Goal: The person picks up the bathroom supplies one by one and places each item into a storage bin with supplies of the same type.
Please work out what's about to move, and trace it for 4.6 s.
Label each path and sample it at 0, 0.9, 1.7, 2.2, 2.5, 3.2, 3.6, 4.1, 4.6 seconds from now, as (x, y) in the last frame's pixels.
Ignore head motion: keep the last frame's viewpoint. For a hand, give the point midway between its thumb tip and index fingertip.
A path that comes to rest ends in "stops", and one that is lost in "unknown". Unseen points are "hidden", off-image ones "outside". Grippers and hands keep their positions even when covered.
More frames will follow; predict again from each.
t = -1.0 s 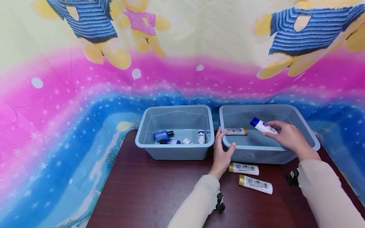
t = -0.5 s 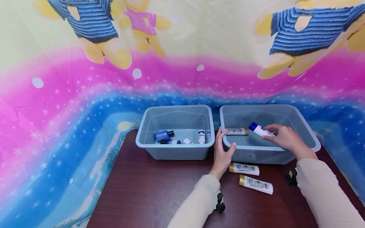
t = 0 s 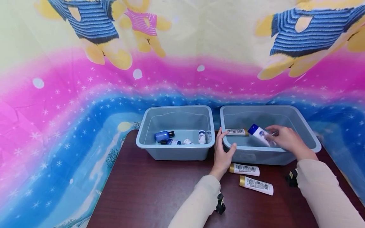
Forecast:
white tube with blue cap: (261, 136) (253, 144) stops
right hand: (267, 132) (276, 129) (281, 137) (281, 148) (280, 152) (275, 163) (271, 168) (268, 174) (265, 179)

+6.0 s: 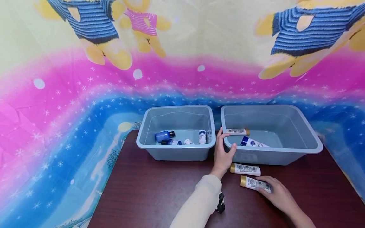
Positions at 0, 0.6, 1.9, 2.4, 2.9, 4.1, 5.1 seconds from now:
white bottle with gold cap: (257, 185) (257, 185) (257, 186) (259, 186) (262, 186) (273, 183) (283, 176)
right hand: (259, 184) (257, 185) (258, 187) (260, 187) (264, 188) (275, 184) (286, 178)

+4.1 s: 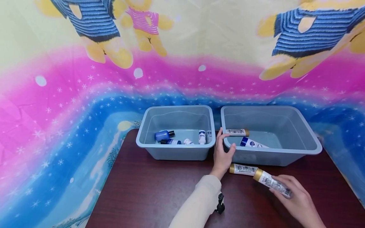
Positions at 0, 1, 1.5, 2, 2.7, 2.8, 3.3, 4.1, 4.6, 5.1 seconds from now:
white bottle with gold cap: (273, 183) (283, 177) (285, 171) (286, 165) (286, 156) (285, 154) (284, 146) (279, 138) (278, 134) (275, 133)
right hand: (275, 184) (286, 178) (287, 173) (288, 166) (289, 157) (288, 156) (286, 148) (281, 139) (280, 135) (277, 134)

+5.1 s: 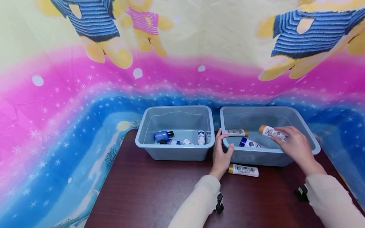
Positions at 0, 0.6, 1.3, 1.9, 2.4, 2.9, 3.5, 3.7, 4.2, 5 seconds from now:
white bottle with gold cap: (274, 134) (273, 135) (272, 148) stops
right hand: (276, 134) (274, 135) (278, 133) (281, 133) (283, 135) (285, 139) (281, 151) (279, 158) (270, 166) (260, 173)

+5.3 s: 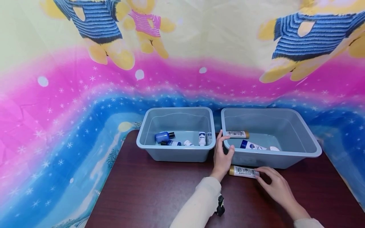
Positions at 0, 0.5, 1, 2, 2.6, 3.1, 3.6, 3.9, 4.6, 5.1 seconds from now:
right hand: (258, 174) (255, 172) (253, 172) (249, 173) (249, 173) (249, 174) (248, 175) (248, 175) (252, 176) (255, 177)

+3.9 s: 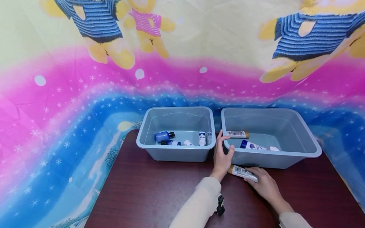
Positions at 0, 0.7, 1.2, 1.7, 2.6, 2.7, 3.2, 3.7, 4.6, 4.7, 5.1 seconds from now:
white bottle with gold cap: (243, 174) (248, 174) (251, 175) (256, 175) (265, 176) (266, 176) (270, 173) (272, 168) (274, 155) (274, 154) (272, 150)
right hand: (248, 175) (252, 175) (255, 176) (260, 178) (270, 180) (271, 180) (275, 178) (278, 173) (279, 158) (279, 156) (277, 152)

